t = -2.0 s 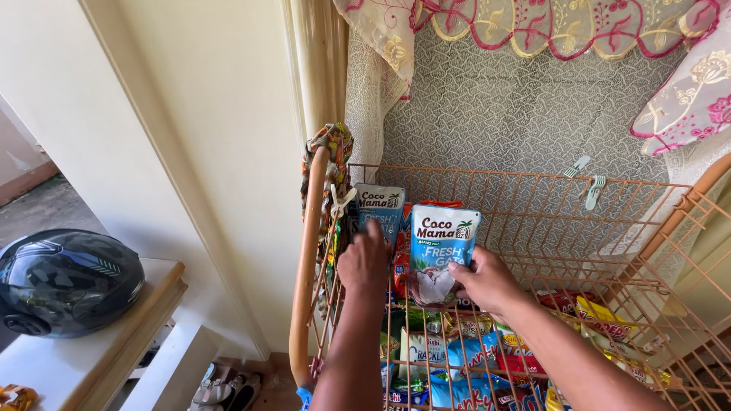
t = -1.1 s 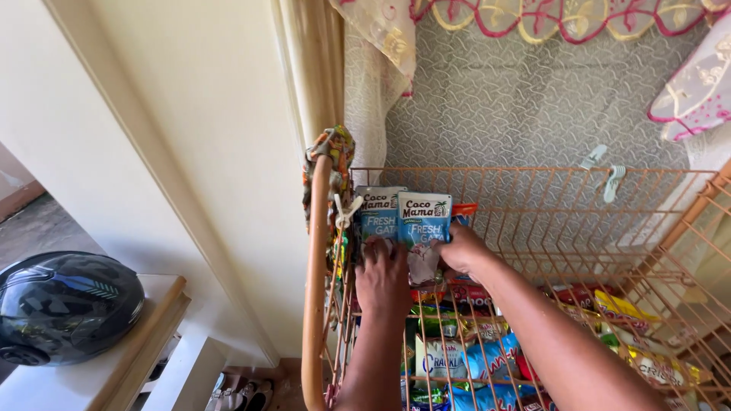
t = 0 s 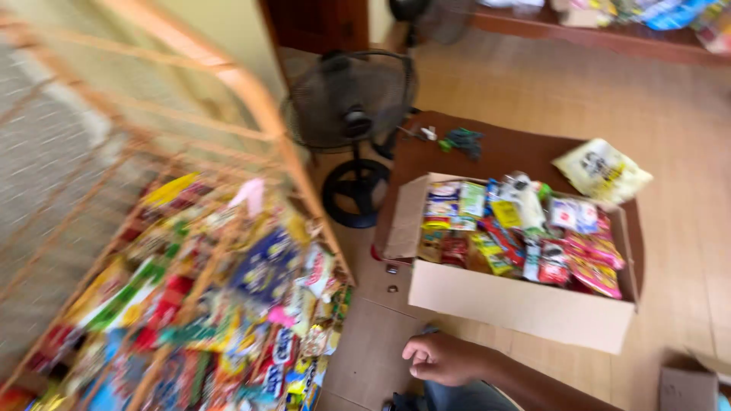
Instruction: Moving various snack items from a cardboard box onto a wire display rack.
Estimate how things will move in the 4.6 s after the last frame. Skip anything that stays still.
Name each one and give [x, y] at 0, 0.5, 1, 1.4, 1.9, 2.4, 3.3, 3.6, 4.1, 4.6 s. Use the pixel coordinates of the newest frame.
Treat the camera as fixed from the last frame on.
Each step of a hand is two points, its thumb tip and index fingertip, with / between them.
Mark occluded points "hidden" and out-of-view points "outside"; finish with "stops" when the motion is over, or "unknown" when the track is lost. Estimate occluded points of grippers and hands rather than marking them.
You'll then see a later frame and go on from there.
red sauce sachet with bowl picture: [553, 263] [553, 263] [553, 263] [555, 269] [559, 277] [549, 250] [556, 253] [559, 252] hidden hidden
yellow-green seasoning sachet strip: [491, 253] [491, 253] [491, 253] [491, 253] [491, 253] [491, 253] [477, 258] [450, 253] [435, 241] [438, 256]
white cow-print milk stick bag: [524, 205] [524, 205] [524, 205] [524, 205] [539, 207] [544, 199] [544, 199] [544, 199] [546, 190] [547, 196]
right hand: [412, 372]/[405, 359] [392, 272]/[389, 267] [482, 220]/[480, 217] [564, 239]/[566, 241] [594, 272]/[608, 278] [575, 247]/[590, 236] [560, 255]/[571, 244] [560, 252]/[572, 246] [528, 226]/[527, 212] [479, 252]/[477, 230]

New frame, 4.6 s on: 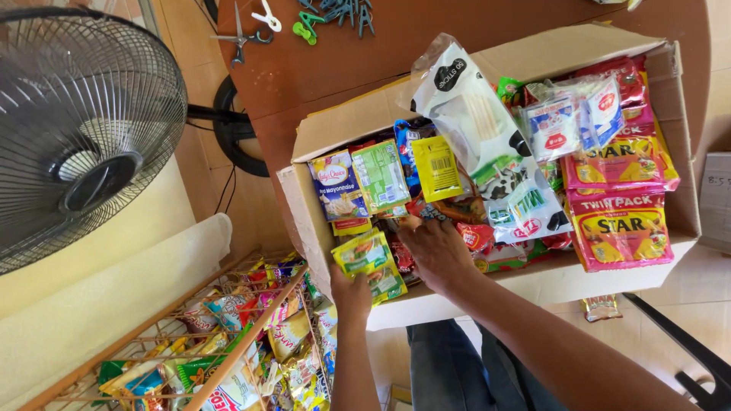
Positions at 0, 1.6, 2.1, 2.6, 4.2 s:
red sauce sachet with bowl picture: hidden [494, 235] hidden hidden outside
crinkled dark red sachet: [402, 253] [438, 248] outside hidden outside
yellow-green seasoning sachet strip: [369, 267] [392, 258] stops
left hand: [361, 270]/[351, 259] [433, 254]/[411, 241] outside unknown
right hand: [414, 266]/[400, 228] [502, 231]/[507, 208] unknown

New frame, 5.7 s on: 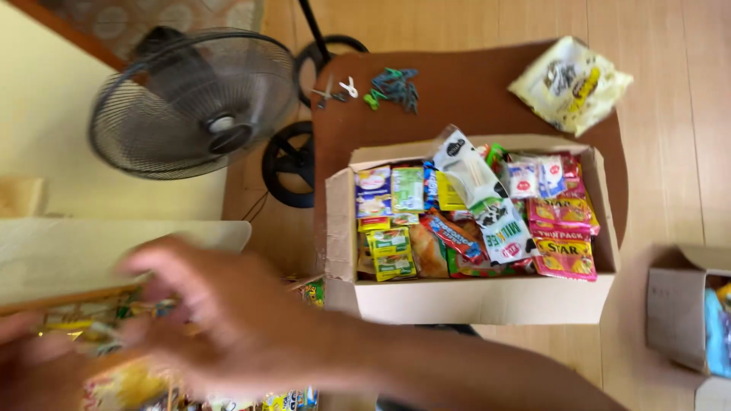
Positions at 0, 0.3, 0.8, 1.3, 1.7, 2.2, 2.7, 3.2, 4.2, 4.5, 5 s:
yellow-green seasoning sachet strip: [391, 253] [391, 253] [387, 279] [389, 279] [374, 280] [409, 278] [414, 272] [393, 228] hidden outside outside
clear bag of orange snacks: [428, 251] [435, 260] [439, 266] [429, 267] [451, 281] [479, 292] [472, 273] [469, 226] hidden outside outside
left hand: [139, 366]/[116, 353] [382, 240]/[369, 236] [388, 282]/[376, 277] [391, 279]/[379, 270] [368, 284]/[367, 270] [400, 278]/[396, 266] [404, 277]/[401, 261] [374, 241]/[366, 218] unknown
right hand: [136, 345]/[132, 286] [418, 225]/[418, 211] [445, 281]/[447, 272] [427, 274]/[434, 277] [464, 278]/[466, 274] [492, 284]/[488, 275] [484, 273]/[483, 262] [483, 229]/[478, 212] unknown

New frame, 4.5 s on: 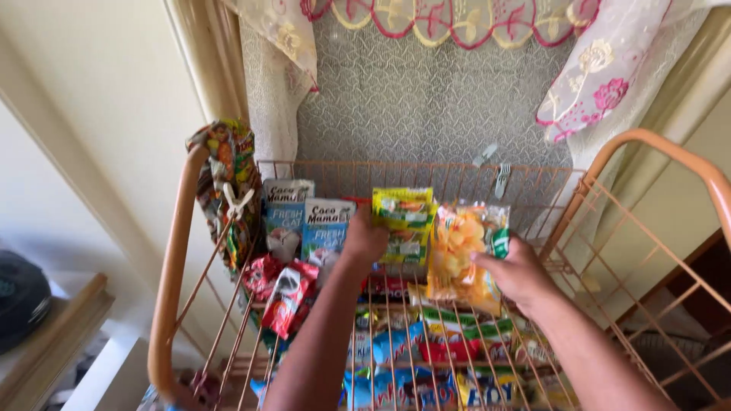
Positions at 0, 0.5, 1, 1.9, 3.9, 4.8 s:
clear bag of orange snacks: [468, 256] [463, 266] [461, 261] [448, 220] hidden hidden
left hand: [383, 226]/[391, 208] [383, 233]/[378, 219] [382, 232]/[383, 205] [397, 260]/[398, 250] unknown
right hand: [473, 257]/[478, 247] [472, 267]/[477, 257] [476, 269]/[473, 256] [463, 230]/[458, 218] outside outside

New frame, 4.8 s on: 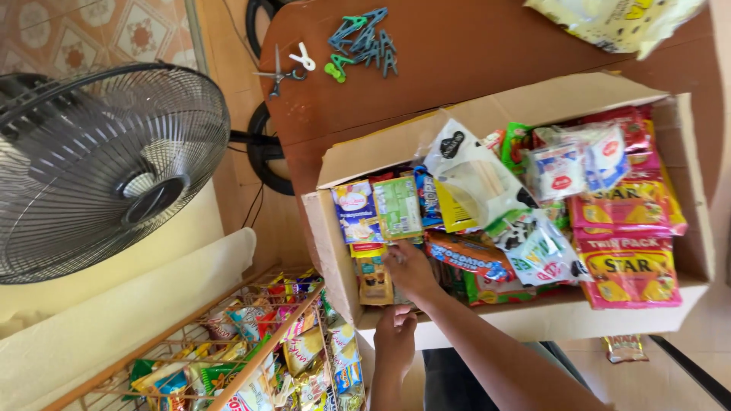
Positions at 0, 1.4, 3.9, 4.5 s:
blue and yellow mayonnaise sachet: [358, 212] [400, 301] outside outside
light green spread sachet: [397, 208] [399, 193] outside outside
left hand: [412, 317]/[409, 309] [385, 304]/[385, 294] outside outside
right hand: [385, 257]/[385, 252] [408, 207]/[427, 197] outside outside

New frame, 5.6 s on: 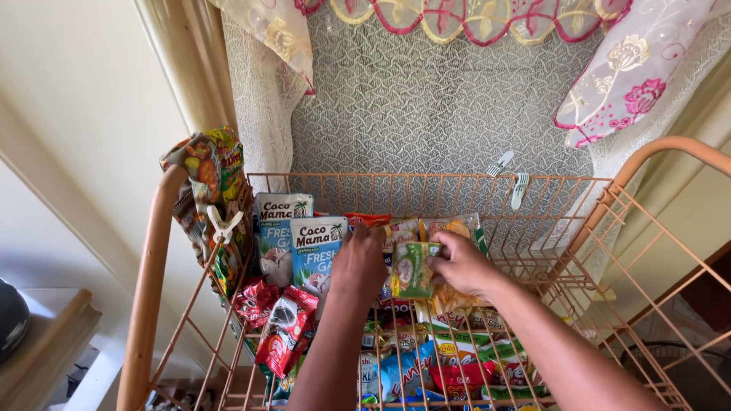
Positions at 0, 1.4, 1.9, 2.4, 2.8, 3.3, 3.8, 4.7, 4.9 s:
light green spread sachet: [416, 269] [427, 295] [427, 295] hidden hidden hidden hidden hidden hidden
left hand: [367, 260]/[378, 234] [407, 276]/[407, 253] [437, 255]/[430, 245] outside outside outside outside outside outside
right hand: [429, 263]/[427, 252] [459, 277]/[506, 248] [508, 279]/[520, 262] outside outside outside outside outside outside

